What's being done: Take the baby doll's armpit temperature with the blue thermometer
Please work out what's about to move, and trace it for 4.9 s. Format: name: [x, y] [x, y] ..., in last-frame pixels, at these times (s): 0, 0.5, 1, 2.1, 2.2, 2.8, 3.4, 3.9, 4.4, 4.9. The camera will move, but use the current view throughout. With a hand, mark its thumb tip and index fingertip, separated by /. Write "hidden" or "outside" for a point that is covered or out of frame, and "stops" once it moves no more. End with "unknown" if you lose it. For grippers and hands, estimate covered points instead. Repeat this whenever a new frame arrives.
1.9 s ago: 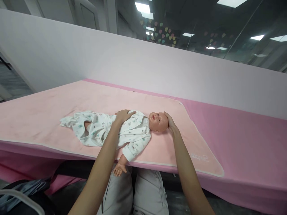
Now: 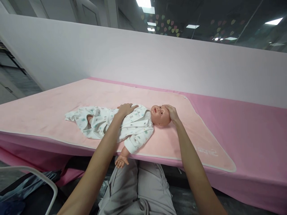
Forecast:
blue-capped thermometer: hidden hidden hidden hidden hidden hidden hidden [153, 101] [143, 98] [140, 100]
left hand: [138, 106]/[133, 108] [138, 106]/[133, 109] [138, 106]/[133, 109] [137, 106]/[133, 108] [137, 104]/[134, 104] [137, 108]/[140, 103] [137, 105]/[138, 101] [140, 111]/[145, 105] [133, 99]/[133, 98] [132, 99]/[132, 100]
right hand: [166, 106]/[163, 108] [165, 105]/[163, 107] [166, 105]/[166, 101] [166, 106]/[163, 106] [166, 106]/[164, 107] [164, 107]/[162, 106] [139, 108]/[140, 109] [162, 94]/[163, 96] [155, 96]/[156, 96] [150, 98]/[150, 103]

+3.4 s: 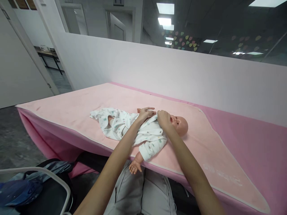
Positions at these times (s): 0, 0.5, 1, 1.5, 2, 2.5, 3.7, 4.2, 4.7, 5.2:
blue-capped thermometer: hidden [175, 111] [164, 108] [162, 109] [178, 147] hidden [179, 145] stops
left hand: [154, 112]/[155, 109] [158, 118]/[162, 114] [152, 106]/[151, 106] [152, 106]/[151, 108] [162, 122]/[163, 119] [160, 121]/[161, 121] [157, 124]/[162, 122] [157, 124]/[162, 122] [160, 123]/[163, 122] [159, 122]/[162, 116]
right hand: [155, 115]/[155, 117] [184, 106]/[184, 107] [175, 106]/[176, 106] [172, 109]/[171, 113] [187, 153]/[184, 156] [162, 128]/[158, 127] [162, 125]/[158, 120] stops

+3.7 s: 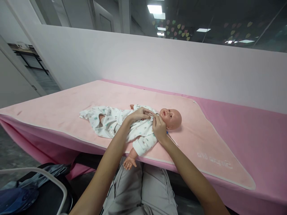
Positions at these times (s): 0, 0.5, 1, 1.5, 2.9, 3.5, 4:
left hand: [150, 119]/[155, 116] [150, 119]/[155, 117] [153, 117]/[156, 116] [152, 116]/[154, 110] [151, 117]/[154, 115] [141, 117]/[141, 118] [141, 123]/[142, 122]
right hand: [155, 119]/[151, 114] [155, 119]/[151, 116] [154, 119]/[151, 117] [154, 119]/[152, 116] [154, 120]/[150, 118] [143, 121]/[140, 121] [144, 122]/[142, 123]

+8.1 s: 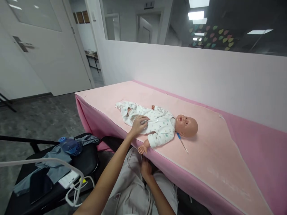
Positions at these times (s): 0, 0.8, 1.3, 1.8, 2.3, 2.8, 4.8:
left hand: [147, 122]/[150, 121] [146, 123]/[149, 119] [147, 122]/[150, 120] [147, 123]/[149, 120] [147, 121]/[148, 121] [147, 122]/[149, 121] [158, 109]/[159, 108]
right hand: [138, 163]/[135, 160] [149, 122]/[149, 122] [150, 120]/[149, 121] [151, 121]/[149, 121] [151, 120]/[150, 121] [179, 137]/[180, 135] unknown

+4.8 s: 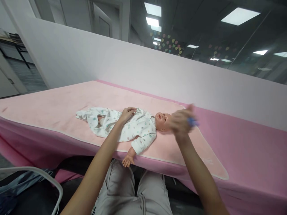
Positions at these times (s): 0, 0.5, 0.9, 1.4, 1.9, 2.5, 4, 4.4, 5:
blue-capped thermometer: hidden [216, 120] [182, 133] [162, 140] hidden hidden [161, 135] stops
left hand: [137, 111]/[137, 110] [136, 111]/[137, 110] [136, 111]/[137, 110] [136, 111]/[137, 110] [146, 110]/[148, 111] [149, 118]/[150, 120] [150, 118]/[150, 120] [145, 115]/[144, 118] [139, 122]/[139, 123]

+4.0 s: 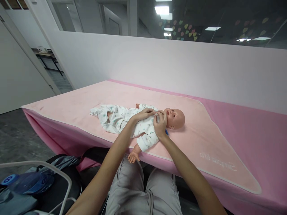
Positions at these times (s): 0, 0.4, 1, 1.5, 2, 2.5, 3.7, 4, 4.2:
left hand: [156, 114]/[156, 116] [151, 111]/[150, 114] [144, 119]/[144, 119] [144, 117]/[146, 116] [146, 121]/[147, 116] [145, 119]/[146, 118] stops
right hand: [157, 116]/[154, 113] [159, 118]/[153, 114] [157, 117]/[152, 114] [152, 118]/[149, 116] stops

